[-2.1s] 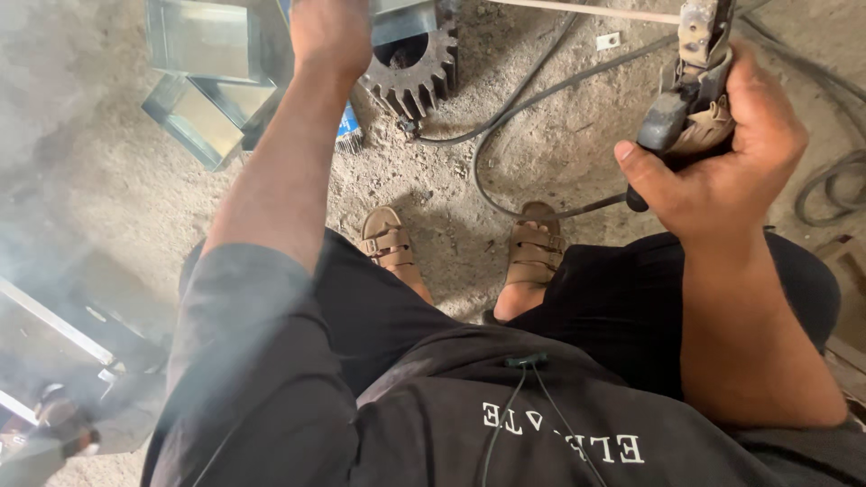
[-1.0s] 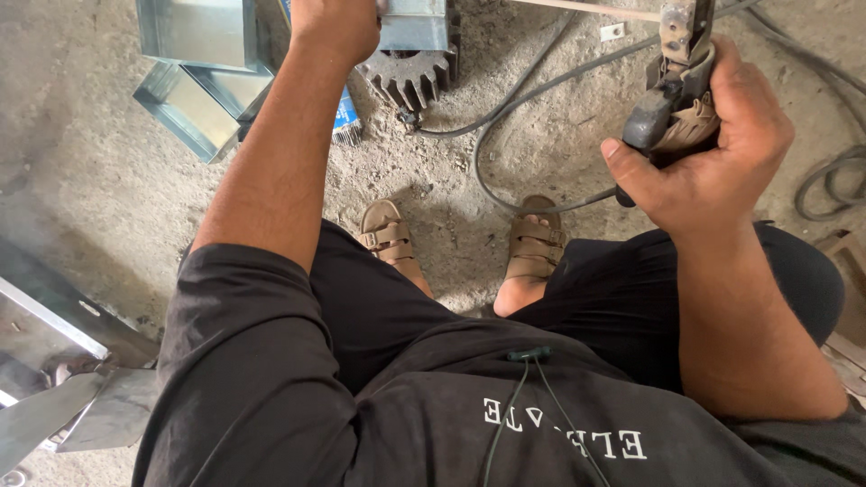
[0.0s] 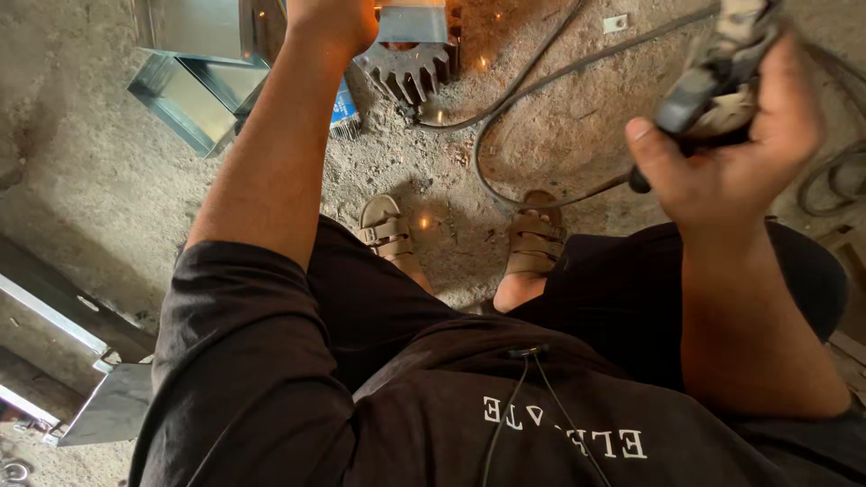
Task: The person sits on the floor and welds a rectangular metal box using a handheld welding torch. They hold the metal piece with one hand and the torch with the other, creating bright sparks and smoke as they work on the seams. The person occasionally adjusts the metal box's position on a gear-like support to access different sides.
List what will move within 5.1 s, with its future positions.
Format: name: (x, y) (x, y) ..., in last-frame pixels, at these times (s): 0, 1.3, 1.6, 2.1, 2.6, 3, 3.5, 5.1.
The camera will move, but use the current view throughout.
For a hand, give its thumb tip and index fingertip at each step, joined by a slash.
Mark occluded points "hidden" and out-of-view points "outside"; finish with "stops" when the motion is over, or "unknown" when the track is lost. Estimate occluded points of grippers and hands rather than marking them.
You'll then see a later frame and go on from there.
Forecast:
welding electrode holder with rod: (713, 78) (785, 50) (778, 68) (746, 61) (726, 72) (739, 45) (737, 45) (667, 94)
rectangular sheet-metal box: (196, 24) (196, 24) (196, 24) (196, 24) (197, 44) (356, 34) (380, 51) hidden
left hand: (367, 11)/(362, 10) (361, 3)/outside outside (291, 117)/(256, 82) (255, 77)/(249, 57) (403, 48)/(416, 17) (335, 9)/(333, 8) unknown
right hand: (645, 117)/(708, 51) (790, 36)/(801, 19) (842, 31)/(777, 31) (759, 43)/(748, 20) (729, 65)/(737, 24) (729, 45)/(748, 8) (671, 96)/(741, 26) (609, 153)/(677, 50)

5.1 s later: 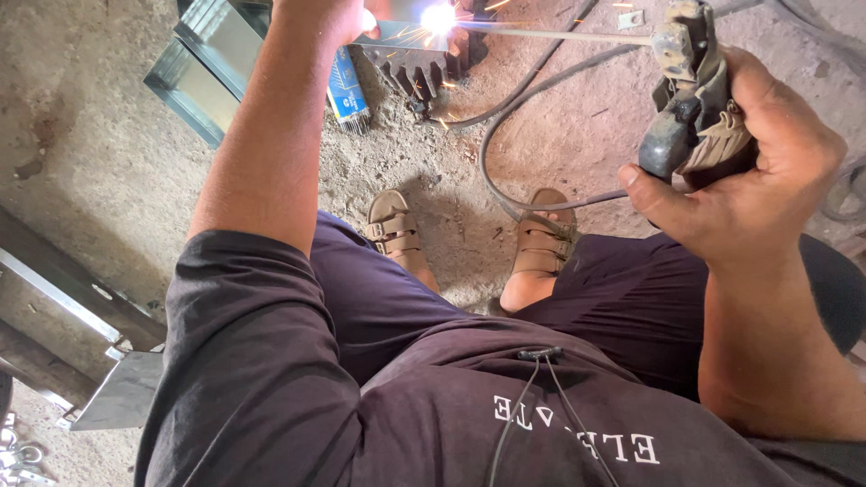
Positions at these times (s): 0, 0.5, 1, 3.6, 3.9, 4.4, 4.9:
welding electrode holder with rod: (687, 108) (683, 109) (737, 101) (760, 83) (765, 78) (764, 79) (713, 87)
rectangular sheet-metal box: hidden hidden hidden (423, 16) (409, 16) (382, 24) (413, 7)
right hand: (626, 165)/(699, 63) (632, 167)/(684, 74) (661, 161)/(735, 71) (676, 132)/(774, 35) (679, 130)/(756, 58) (679, 126)/(747, 83) (646, 143)/(715, 59)

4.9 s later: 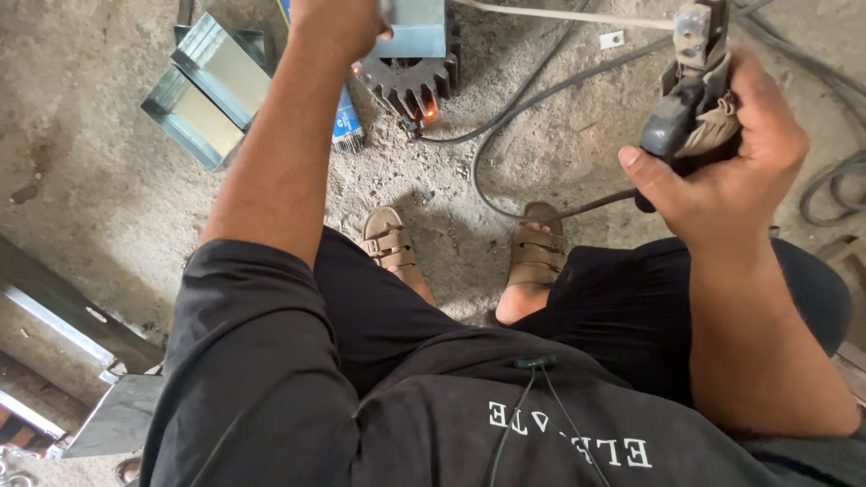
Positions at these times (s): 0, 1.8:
welding electrode holder with rod: (687, 97) (721, 97)
left hand: (387, 32)/(370, 13) (414, 57)/(388, 0)
right hand: (628, 151)/(689, 71) (649, 148)/(719, 63)

